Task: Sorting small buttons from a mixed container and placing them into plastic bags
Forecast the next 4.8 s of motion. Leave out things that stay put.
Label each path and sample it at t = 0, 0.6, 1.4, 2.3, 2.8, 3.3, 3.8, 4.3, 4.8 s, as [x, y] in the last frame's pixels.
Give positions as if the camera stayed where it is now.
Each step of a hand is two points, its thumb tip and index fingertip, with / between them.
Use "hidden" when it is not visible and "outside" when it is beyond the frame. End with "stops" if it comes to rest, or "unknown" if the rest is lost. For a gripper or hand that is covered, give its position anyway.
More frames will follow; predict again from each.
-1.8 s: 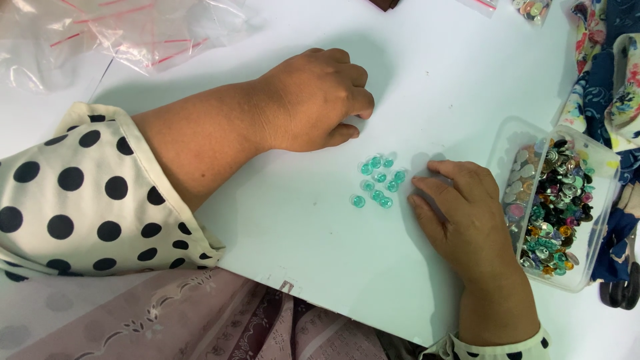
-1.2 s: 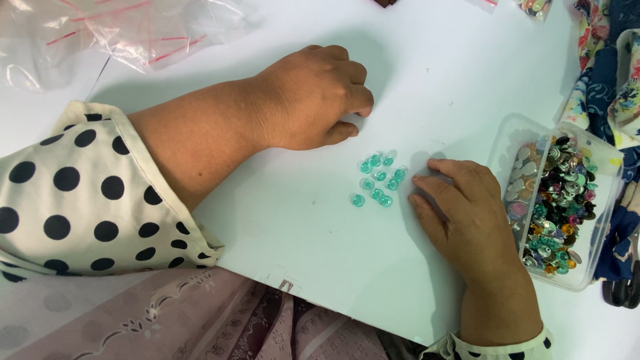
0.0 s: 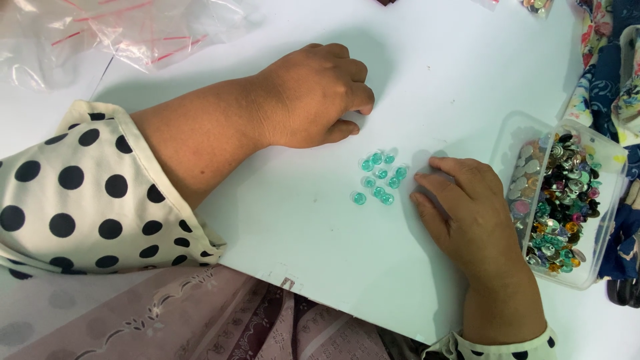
left hand: [350, 129]/[359, 112] [351, 129]/[361, 111] [350, 128]/[359, 111] [351, 131]/[362, 111] [357, 133]/[357, 123] [358, 170]/[361, 167] [358, 166]/[355, 167] [358, 166]/[355, 168] [354, 171]/[357, 167]
right hand: [417, 191]/[419, 175] [416, 193]/[422, 183] [417, 194]/[422, 182] [427, 200]/[404, 199] [409, 210]/[388, 214] [430, 198]/[401, 196] [430, 195]/[401, 187] stops

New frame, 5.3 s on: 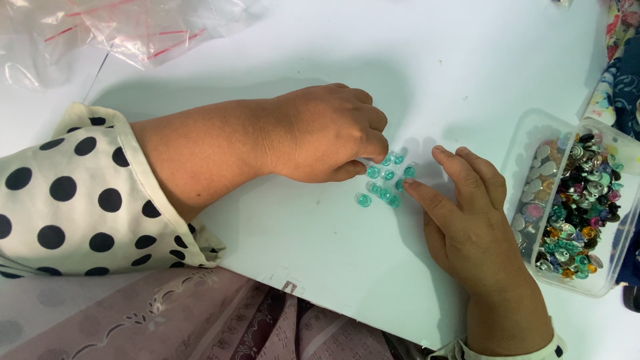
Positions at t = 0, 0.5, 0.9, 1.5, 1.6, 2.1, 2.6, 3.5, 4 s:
right hand: [438, 193]/[410, 183] [433, 194]/[410, 181] [433, 195]/[409, 182] [434, 196]/[409, 180] [435, 195]/[409, 181] [434, 195]/[411, 178] [429, 194]/[412, 175] [430, 197]/[427, 173] [419, 195]/[430, 162]

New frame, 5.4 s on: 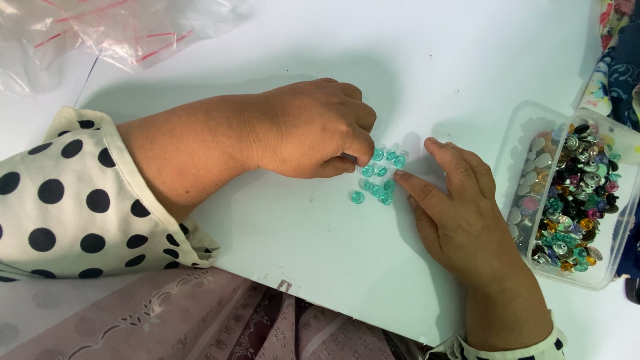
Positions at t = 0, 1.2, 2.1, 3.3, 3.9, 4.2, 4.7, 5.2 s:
left hand: [351, 166]/[355, 165] [350, 166]/[363, 155] [348, 166]/[366, 153] [348, 166]/[365, 154] [349, 166]/[366, 154] [350, 166]/[365, 156] [353, 167]/[358, 160] [353, 175]/[365, 172]
right hand: [420, 190]/[401, 174] [417, 194]/[400, 173] [414, 201]/[406, 174] [401, 219]/[410, 175] [408, 209]/[415, 174] [419, 195]/[420, 171] [422, 187]/[397, 175] [416, 188]/[393, 174]

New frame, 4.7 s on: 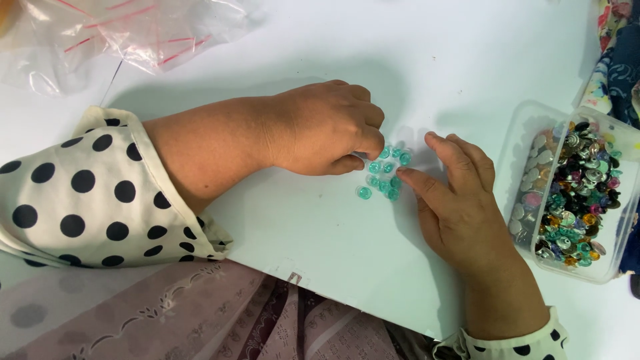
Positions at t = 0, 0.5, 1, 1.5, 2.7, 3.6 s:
cluster of teal buttons: [387, 172] [388, 173] [383, 188] [394, 180] [403, 181] [403, 181]
small clear zip bag: hidden hidden hidden hidden [38, 61] [438, 122]
left hand: [359, 163]/[364, 156] [360, 172]/[371, 168] [368, 212]/[390, 158] [385, 189]/[402, 164] [44, 94]/[39, 76] [423, 170]/[467, 85]
right hand: [427, 182]/[402, 170] [421, 183]/[399, 169] [387, 207]/[405, 165] [391, 193]/[396, 158] [114, 127]/[84, 93] [449, 140]/[468, 127]

